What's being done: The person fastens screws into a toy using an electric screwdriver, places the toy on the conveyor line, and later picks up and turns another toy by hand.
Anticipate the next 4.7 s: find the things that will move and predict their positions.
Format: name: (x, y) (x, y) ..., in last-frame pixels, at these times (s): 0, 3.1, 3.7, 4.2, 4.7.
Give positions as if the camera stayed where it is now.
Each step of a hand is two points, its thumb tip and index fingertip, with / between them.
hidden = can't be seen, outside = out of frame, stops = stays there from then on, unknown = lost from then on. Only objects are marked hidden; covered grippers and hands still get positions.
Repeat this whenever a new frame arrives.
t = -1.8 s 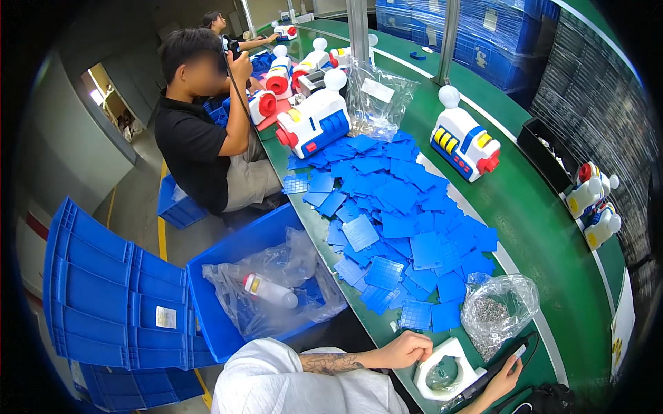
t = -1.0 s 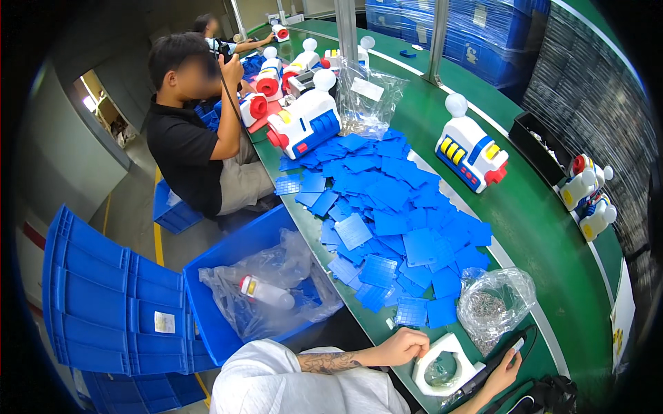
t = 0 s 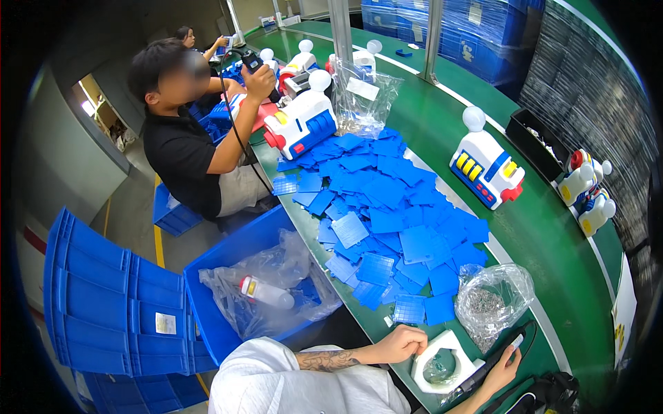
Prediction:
white and blue toy with red nozzle and ball top: (486, 171) (486, 171) (486, 171) (561, 253) (559, 270)
right hand: (511, 348)/(516, 349) (512, 348)/(517, 350) (510, 353)/(516, 354) (562, 288)/(581, 274) (556, 283)/(578, 248)

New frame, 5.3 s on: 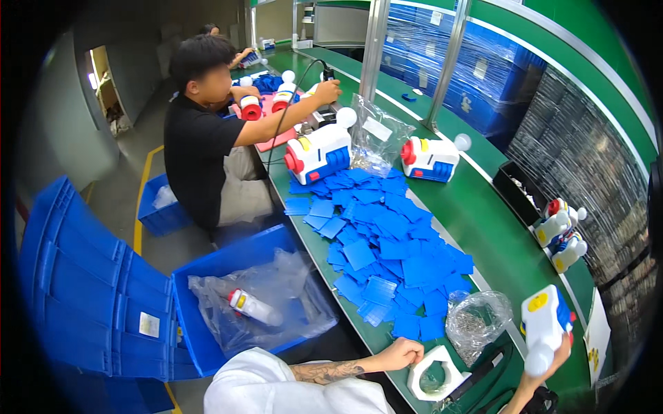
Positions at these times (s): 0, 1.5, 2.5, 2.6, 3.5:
white and blue toy with red nozzle and ball top: (546, 323) (419, 373) (492, 362) (517, 357) (550, 344)
left hand: (411, 355)/(415, 359) (448, 367)/(434, 332) (441, 372)/(446, 331) (447, 384)/(457, 339) (481, 377)/(504, 381)
right hand: (544, 343)/(565, 333) (456, 400)/(475, 378) (525, 379)/(530, 352) (552, 377)/(540, 349) (529, 378)/(550, 328)

